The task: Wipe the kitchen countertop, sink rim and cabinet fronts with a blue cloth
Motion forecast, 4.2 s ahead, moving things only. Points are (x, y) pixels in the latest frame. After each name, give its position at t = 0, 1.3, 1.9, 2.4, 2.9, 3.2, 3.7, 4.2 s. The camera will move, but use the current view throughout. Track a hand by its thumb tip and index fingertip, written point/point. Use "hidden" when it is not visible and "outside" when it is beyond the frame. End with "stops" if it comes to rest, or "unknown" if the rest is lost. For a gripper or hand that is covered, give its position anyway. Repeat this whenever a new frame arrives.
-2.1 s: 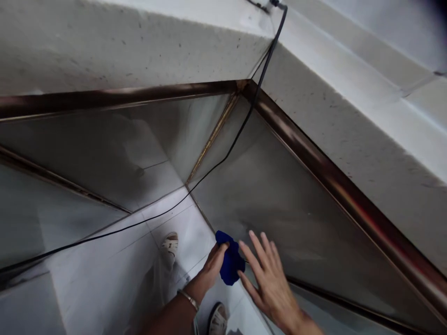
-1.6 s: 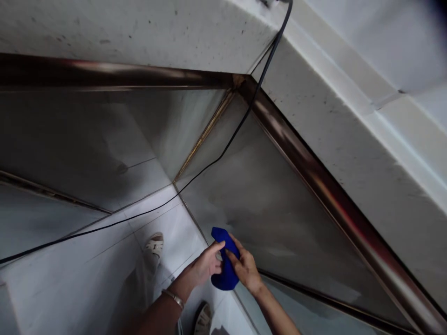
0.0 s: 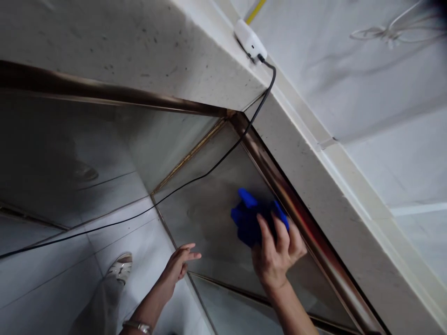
blue cloth: (256, 219) (256, 219) (187, 163) (193, 155) (175, 171) (161, 189) (166, 226) (170, 234)
left hand: (191, 249)/(194, 246) (185, 244)/(190, 241) (176, 242)/(181, 238) (183, 244)/(185, 240) (174, 244)/(174, 238) (166, 242)/(167, 238) (174, 244)/(178, 241) (187, 249)/(190, 248)
right hand: (262, 236)/(256, 217) (265, 234)/(261, 218) (187, 174)/(186, 165) (198, 160)/(194, 147) (180, 180)/(177, 168) (166, 199)/(162, 189) (169, 235)/(162, 232) (171, 237)/(167, 237)

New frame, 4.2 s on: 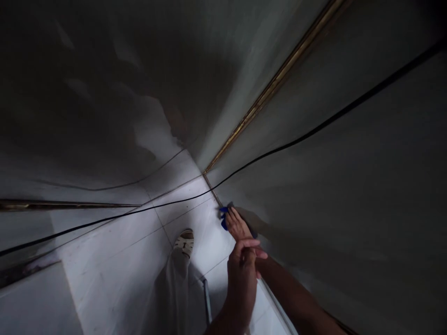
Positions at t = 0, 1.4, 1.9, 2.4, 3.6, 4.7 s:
blue cloth: (226, 216) hidden (221, 200) (241, 213) outside hidden
left hand: (254, 249)/(257, 245) (282, 280)/(293, 274) (273, 261)/(279, 258) unknown

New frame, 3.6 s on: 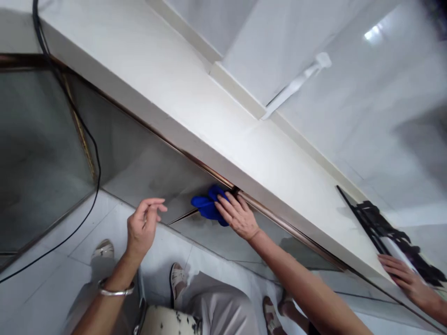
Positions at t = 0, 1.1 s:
blue cloth: (210, 205) (262, 227)
left hand: (156, 206)/(162, 203) (255, 151)/(249, 154)
right hand: (226, 212)/(215, 204) (272, 237)/(265, 228)

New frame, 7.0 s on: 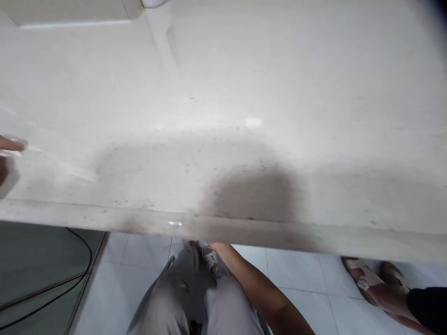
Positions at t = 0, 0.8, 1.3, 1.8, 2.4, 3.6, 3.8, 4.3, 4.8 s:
blue cloth: hidden hidden hidden (196, 226) (169, 229) (151, 231) (161, 229) outside (372, 183)

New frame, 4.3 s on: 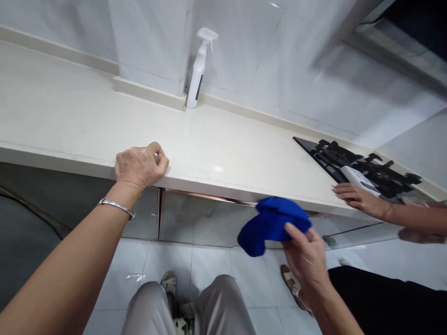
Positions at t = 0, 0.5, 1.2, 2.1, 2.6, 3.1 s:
blue cloth: (273, 223) (270, 181) (182, 168) (264, 190) (171, 172) (166, 171)
left hand: (159, 155)/(157, 157) (161, 154)/(159, 159) (160, 151)/(156, 159) (157, 152)/(156, 158) (149, 153)/(149, 155) (112, 133)/(117, 143)
right hand: (284, 221)/(286, 215) (270, 195)/(279, 179) (186, 188)/(190, 166) (266, 172)/(267, 163) (162, 163)/(164, 153) (151, 171)/(156, 156)

